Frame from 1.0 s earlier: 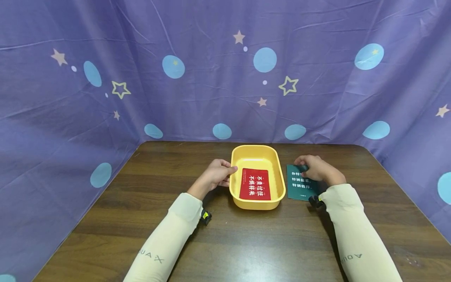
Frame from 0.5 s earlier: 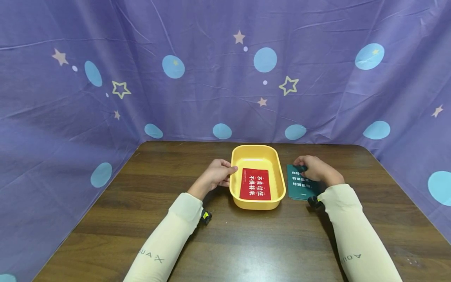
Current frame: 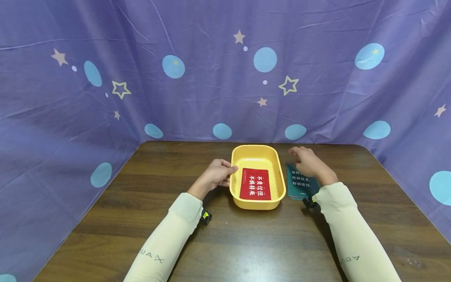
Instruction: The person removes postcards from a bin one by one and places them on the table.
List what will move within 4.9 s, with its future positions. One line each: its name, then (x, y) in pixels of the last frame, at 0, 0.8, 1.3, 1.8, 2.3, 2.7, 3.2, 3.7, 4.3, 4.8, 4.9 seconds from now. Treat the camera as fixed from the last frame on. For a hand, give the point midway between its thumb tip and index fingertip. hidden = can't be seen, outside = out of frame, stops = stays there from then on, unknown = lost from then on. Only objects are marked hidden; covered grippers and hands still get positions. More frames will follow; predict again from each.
red postcard reading 不负过往 不惧将来: (255, 184) (255, 184) (255, 184) (255, 184) (255, 184) (254, 183) (256, 181) (256, 179) (261, 171) (279, 154) (285, 152)
right hand: (287, 157) (253, 157) (247, 171) (247, 179) (247, 179) (248, 179) (248, 174) (251, 163) (261, 150) (285, 133) (292, 131)

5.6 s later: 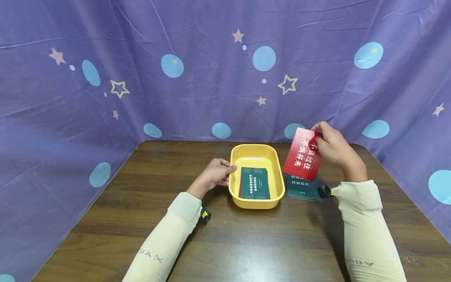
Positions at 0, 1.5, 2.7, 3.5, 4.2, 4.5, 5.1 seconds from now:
red postcard reading 不负过往 不惧将来: (304, 154) (303, 176) stops
right hand: (310, 134) (298, 164) (295, 163) (273, 149) (250, 165) (246, 171) (247, 180)

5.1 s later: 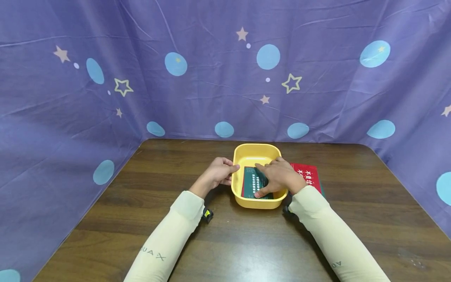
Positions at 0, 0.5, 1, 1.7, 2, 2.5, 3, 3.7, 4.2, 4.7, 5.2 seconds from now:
dark green patterned postcard: (258, 183) (258, 182) (258, 178) (259, 175) (260, 173) (266, 160) (284, 150) (308, 149) (308, 160) (308, 170) (305, 180)
right hand: (250, 180) (250, 179) (251, 173) (254, 160) (258, 154) (267, 142) (288, 128) (314, 127) (311, 140) (305, 150) (297, 165)

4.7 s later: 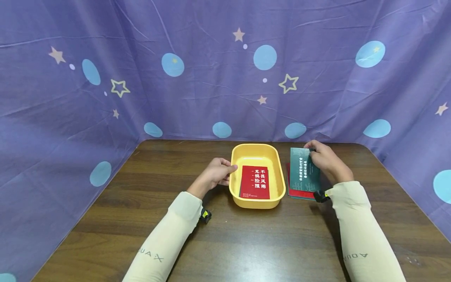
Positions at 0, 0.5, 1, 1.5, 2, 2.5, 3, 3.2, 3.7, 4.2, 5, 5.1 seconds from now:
dark green patterned postcard: (304, 170) (302, 179) stops
right hand: (303, 150) (294, 165) (294, 168) (294, 170) (283, 153) (265, 152) (251, 164) (248, 169) (247, 176) stops

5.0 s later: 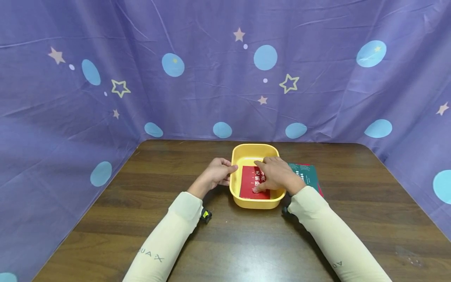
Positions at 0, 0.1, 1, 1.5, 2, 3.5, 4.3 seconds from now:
red postcard reading 不畏风雨 无惧险阻: (255, 183) (255, 182) (254, 177) (255, 172) (266, 157) (306, 163) (301, 179)
right hand: (249, 177) (249, 175) (250, 162) (256, 154) (270, 140) (310, 146) (296, 165)

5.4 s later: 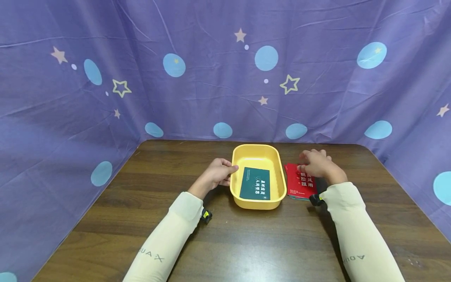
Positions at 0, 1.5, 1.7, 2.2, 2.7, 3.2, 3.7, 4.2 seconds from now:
teal postcard with two bold lines of text: (255, 184) (255, 184) (255, 184) (256, 184) (257, 183) (256, 181) (256, 177) (259, 170)
right hand: (293, 164) (249, 171) (248, 176) (249, 181) (249, 181) (248, 175) (251, 163) (258, 151)

